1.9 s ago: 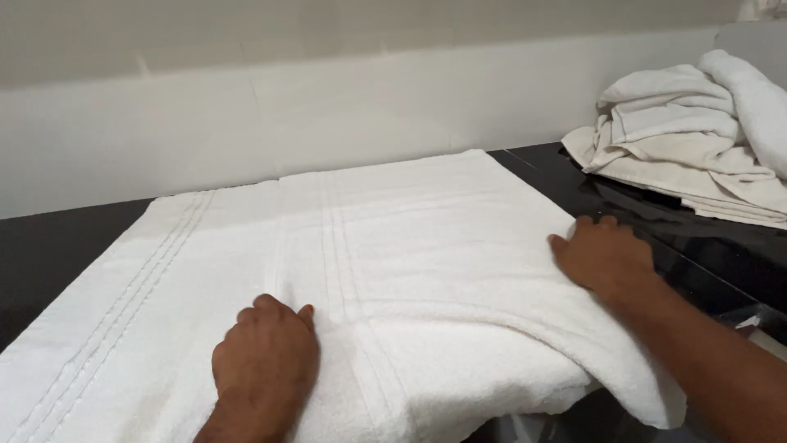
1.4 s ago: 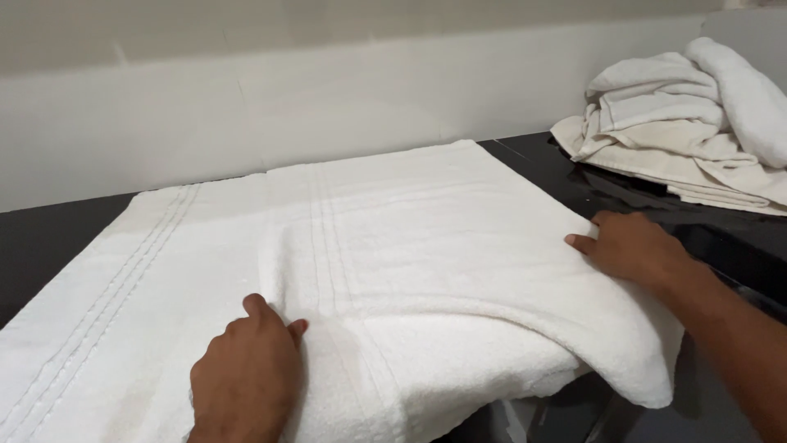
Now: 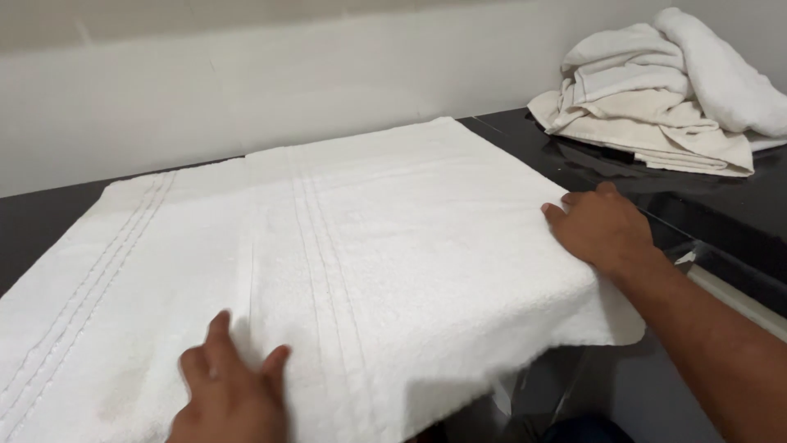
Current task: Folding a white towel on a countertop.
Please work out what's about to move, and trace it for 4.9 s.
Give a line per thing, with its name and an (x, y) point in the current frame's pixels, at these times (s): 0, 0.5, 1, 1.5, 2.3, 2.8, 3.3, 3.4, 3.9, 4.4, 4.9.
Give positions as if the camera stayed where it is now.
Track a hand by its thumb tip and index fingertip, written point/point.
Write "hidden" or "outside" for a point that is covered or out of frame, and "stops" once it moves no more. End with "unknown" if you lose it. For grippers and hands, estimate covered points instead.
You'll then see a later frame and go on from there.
white towel with stitched stripes: (317, 263) (315, 267) (308, 242) (322, 247) (316, 217) stops
left hand: (279, 352)/(211, 323) (311, 310)/(278, 272) (327, 253)/(289, 241) (316, 231)/(283, 215) (337, 219)/(309, 208) (323, 222)/(303, 210) (268, 215)/(246, 208) (224, 227)/(205, 221) (127, 236)/(109, 239) (213, 251)/(209, 252) (234, 233)/(217, 257)
right hand: (549, 207)/(565, 203) (517, 208)/(521, 182) (484, 173)/(490, 167) (450, 193)/(459, 180) (474, 198)/(474, 183) (439, 195)/(447, 178) (441, 199)/(451, 179) (445, 198)/(454, 179) (449, 199)/(456, 179) (446, 198)/(453, 178) (441, 193)/(453, 175)

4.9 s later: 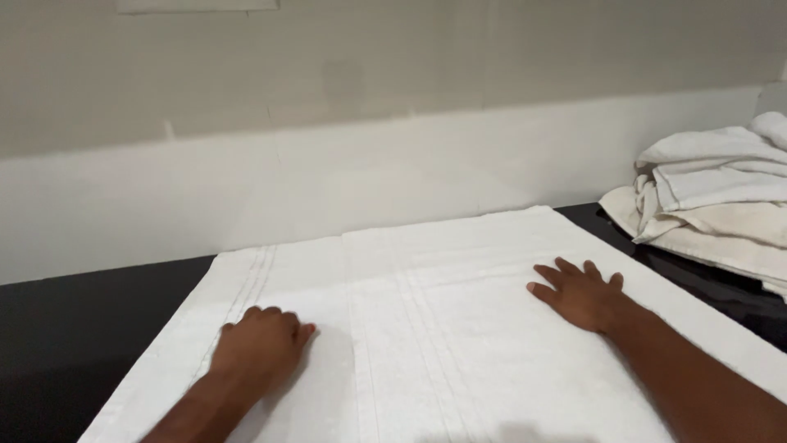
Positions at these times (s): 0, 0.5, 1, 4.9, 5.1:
white towel with stitched stripes: (413, 335) (399, 298) (389, 290) (358, 317) (352, 320)
left hand: (315, 329)/(292, 350) (362, 292)/(338, 302) (364, 300)/(362, 278) (308, 394)/(288, 379) (300, 299)/(289, 291)
right hand: (531, 290)/(540, 267) (535, 290)/(543, 269) (412, 253)/(431, 254) (380, 245)/(385, 248) (430, 252)/(435, 255)

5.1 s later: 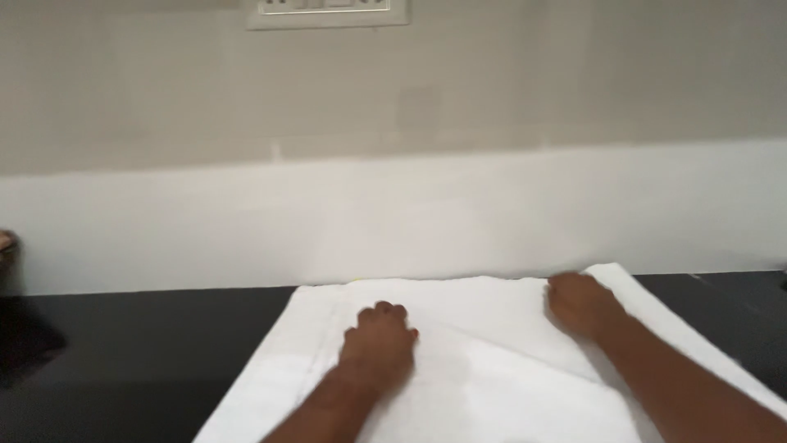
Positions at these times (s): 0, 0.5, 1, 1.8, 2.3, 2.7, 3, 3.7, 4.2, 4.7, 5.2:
white towel with stitched stripes: (473, 369) (455, 342) (446, 338) (449, 337) (444, 335) (446, 339) (445, 340) (459, 339) stops
left hand: (414, 336)/(399, 324) (392, 290)/(379, 289) (383, 280)/(371, 279) (367, 289)/(377, 262) (363, 294)/(371, 273) stops
right hand: (550, 295)/(553, 299) (596, 265)/(589, 266) (613, 272)/(601, 259) (629, 283)/(620, 284) (614, 265)/(607, 252) (597, 266)/(571, 268) (616, 270)/(595, 271) (671, 260)/(671, 259) (685, 286)/(674, 286) (657, 251)/(659, 276) (645, 274)/(658, 249)

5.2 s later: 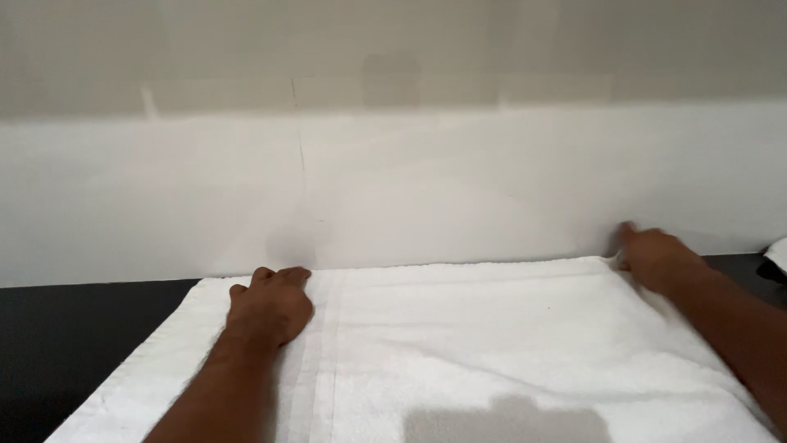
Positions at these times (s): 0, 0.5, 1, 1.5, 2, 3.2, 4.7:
left hand: (285, 301)/(301, 275) (284, 301)/(299, 273) (283, 299)/(299, 274) (285, 296)/(300, 272) (290, 293)/(298, 273) (329, 304)/(307, 295) (330, 299)/(307, 287)
right hand: (618, 266)/(632, 238) (630, 257)/(648, 266) (663, 263)/(661, 286) (661, 286)/(688, 305) (695, 314)/(686, 320) (654, 332)/(651, 328) (677, 337)/(653, 332)

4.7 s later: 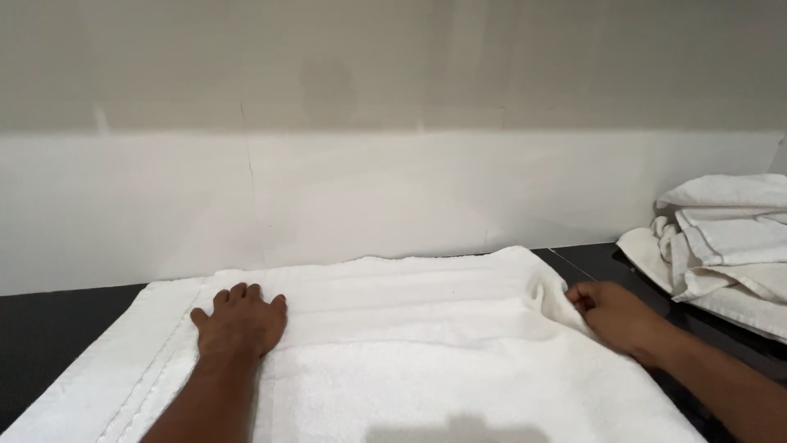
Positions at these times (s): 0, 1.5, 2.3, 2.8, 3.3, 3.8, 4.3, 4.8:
white towel with stitched stripes: (350, 354) (350, 360) (353, 345) (350, 348) (354, 358) (349, 367) (350, 373) (350, 378)
left hand: (275, 303)/(251, 292) (285, 311)/(266, 295) (278, 311)/(248, 295) (268, 310)/(244, 295) (336, 348)/(319, 323) (337, 351)/(316, 329) stops
right hand: (583, 318)/(566, 315) (645, 332)/(651, 332) (490, 290)/(499, 267) (506, 275)/(504, 275) (574, 290)/(578, 294) (607, 353)/(591, 338) (617, 342)/(600, 339) (606, 372)/(589, 357)

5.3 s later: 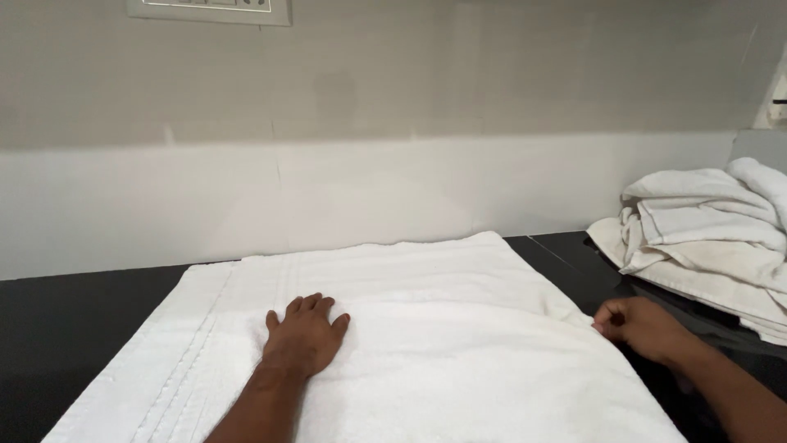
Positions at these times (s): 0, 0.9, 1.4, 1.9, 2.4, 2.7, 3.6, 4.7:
white towel with stitched stripes: (357, 345) (355, 342) (353, 337) (354, 338) (351, 333) (352, 325) (346, 334) (356, 333)
right hand: (598, 330)/(600, 334) (592, 328)/(578, 324) (582, 321)/(572, 317) (600, 296)/(602, 310) (543, 299)/(562, 280) (497, 296)/(509, 276) (556, 300)/(575, 300) (607, 355)/(595, 348)

